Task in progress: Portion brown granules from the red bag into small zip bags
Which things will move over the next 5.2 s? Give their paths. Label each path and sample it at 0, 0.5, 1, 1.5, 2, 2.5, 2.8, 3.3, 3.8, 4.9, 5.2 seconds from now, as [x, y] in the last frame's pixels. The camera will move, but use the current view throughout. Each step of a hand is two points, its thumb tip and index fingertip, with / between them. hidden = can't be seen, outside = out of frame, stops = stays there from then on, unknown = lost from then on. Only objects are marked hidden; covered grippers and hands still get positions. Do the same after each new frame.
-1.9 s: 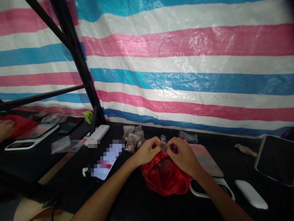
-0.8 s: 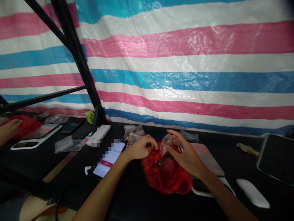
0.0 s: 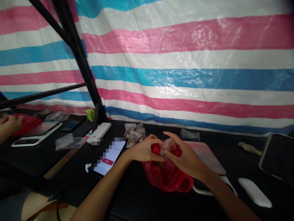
small clear zip bag: [168, 146] [168, 142] [166, 143] [183, 130] [190, 132] stops
small clear zip bag: hidden hidden hidden hidden hidden [147, 132] [162, 137] [165, 141] [165, 147] [165, 139] [165, 140]
left hand: [165, 163]/[165, 153] [166, 149]/[165, 140] [167, 156]/[165, 148] [152, 130]/[150, 131] [145, 137]/[140, 132] [147, 132]/[147, 133] [156, 139]/[162, 139] [158, 142]/[163, 142] [166, 141]/[166, 147] [166, 143]/[165, 151] [165, 147]/[166, 152]
right hand: [166, 151]/[164, 133] [174, 137]/[173, 133] [175, 139]/[173, 137] [193, 126]/[194, 126] [199, 132]/[198, 125] [192, 132]/[188, 127] [174, 137]/[171, 137] [171, 141]/[168, 144] [166, 146]/[164, 149] [167, 145]/[168, 145] [169, 147]/[169, 148]

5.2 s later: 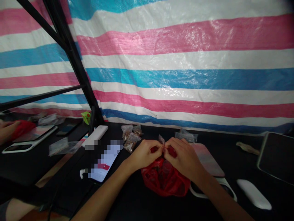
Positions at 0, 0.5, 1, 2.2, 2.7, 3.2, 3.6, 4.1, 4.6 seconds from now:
red plastic bag of granules: [165, 174] [165, 174] [165, 174] [165, 174] [165, 174] [164, 169] [162, 163] [161, 164] [162, 166]
small clear zip bag: [162, 142] [164, 148] [170, 144] [168, 143] [170, 137] [165, 134] stops
left hand: [163, 149]/[164, 154] [158, 150]/[157, 154] [163, 158]/[161, 160] [168, 160]/[168, 148] [162, 147]/[159, 137] [146, 148]/[156, 142] [147, 135]/[153, 140] [141, 139]/[135, 136] [141, 136]/[137, 136]
right hand: [166, 149]/[166, 151] [168, 145]/[169, 149] [169, 141]/[169, 130] [168, 144]/[168, 133] [176, 136]/[175, 137] [169, 144]/[171, 140] [174, 140]/[170, 139] [173, 140]/[171, 141] [173, 140]/[171, 142]

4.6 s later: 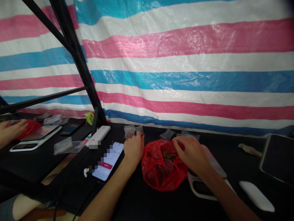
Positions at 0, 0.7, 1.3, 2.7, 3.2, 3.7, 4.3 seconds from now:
small clear zip bag: hidden [138, 141] [165, 141] [164, 149] [165, 149] [167, 148] [166, 145]
left hand: [143, 136]/[139, 136] [148, 144]/[145, 144] [163, 144]/[162, 148] [165, 148]/[164, 154] [165, 150]/[165, 153] [166, 151]/[166, 152] [159, 146]/[158, 149]
right hand: [175, 140]/[172, 142] [173, 141]/[171, 143] [167, 143]/[166, 145] [166, 146]/[165, 149] [167, 148]/[167, 151] [169, 148]/[168, 152] [171, 149]/[173, 154]

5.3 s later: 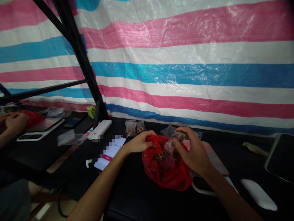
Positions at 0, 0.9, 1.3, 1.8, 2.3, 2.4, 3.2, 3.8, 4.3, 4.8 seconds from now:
red plastic bag of granules: [165, 163] [166, 167] [166, 168] [168, 170] [165, 163] [165, 163] [165, 168] stops
small clear zip bag: [175, 141] [168, 147] [167, 147] [167, 146] [189, 131] [187, 126] [182, 134] stops
small clear zip bag: [131, 127] [131, 127] [131, 127] [131, 127] [131, 127] [131, 127] [130, 124] [165, 134] [168, 138] [166, 143]
left hand: [154, 146]/[158, 142] [169, 164]/[167, 142] [170, 165]/[168, 150] [171, 159]/[169, 150] [150, 143]/[157, 141] [148, 142]/[154, 145] [134, 132]/[135, 126] [159, 139]/[170, 132] [161, 143]/[171, 138] [166, 141]/[165, 147]
right hand: [175, 140]/[176, 132] [167, 150]/[165, 139] [167, 147]/[167, 137] [172, 144]/[167, 138] [198, 126]/[196, 124] [197, 126]/[197, 124] [192, 132]/[188, 127] [175, 138]/[173, 137] [172, 140]/[170, 140] [169, 144]/[166, 143]

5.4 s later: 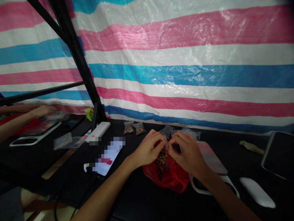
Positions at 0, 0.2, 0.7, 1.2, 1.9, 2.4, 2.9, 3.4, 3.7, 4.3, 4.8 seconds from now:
red plastic bag of granules: [165, 169] [165, 169] [165, 169] [163, 171] [163, 171] [163, 166] stops
small clear zip bag: [166, 145] [169, 144] [169, 139] [164, 139] [164, 141] [169, 137] [169, 137] [169, 137] [169, 137] hidden hidden
small clear zip bag: [129, 128] [129, 128] [129, 128] [129, 128] [129, 128] [129, 128] [129, 128] [129, 124] [129, 126] [151, 121] [165, 133]
small clear measuring cup: hidden hidden hidden hidden hidden [170, 164] [169, 157] [169, 162] stops
left hand: [167, 142]/[167, 148] [166, 145]/[164, 149] [162, 148]/[164, 149] [162, 150]/[159, 143] [170, 156]/[164, 145] [151, 137]/[147, 137] [143, 146]/[147, 136] [136, 126]/[131, 125] [131, 132]/[133, 126] [141, 126]/[146, 125] [152, 136]/[159, 134]
right hand: [169, 145]/[169, 147] [174, 141]/[176, 145] [175, 136]/[170, 126] [165, 144]/[165, 132] [169, 141]/[168, 134] [176, 134]/[183, 127] [173, 153]/[164, 151] [166, 165]/[165, 158] [166, 161]/[164, 159] [171, 140]/[167, 135] [169, 140]/[170, 143]

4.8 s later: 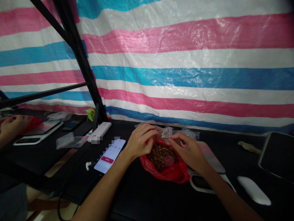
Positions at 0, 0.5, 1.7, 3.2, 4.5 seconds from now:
red plastic bag of granules: [164, 160] [164, 160] [164, 160] [164, 166] [161, 159]
small clear zip bag: [164, 133] [166, 144] [165, 141] [165, 144] [183, 132]
left hand: [152, 136]/[159, 134] [167, 144]/[165, 146] [159, 140]/[159, 142] [168, 160]/[168, 138] [143, 136]/[142, 131]
right hand: [168, 140]/[169, 143] [166, 147]/[168, 150] [169, 143]/[170, 144] [170, 145]/[168, 136] [195, 126]/[194, 124]

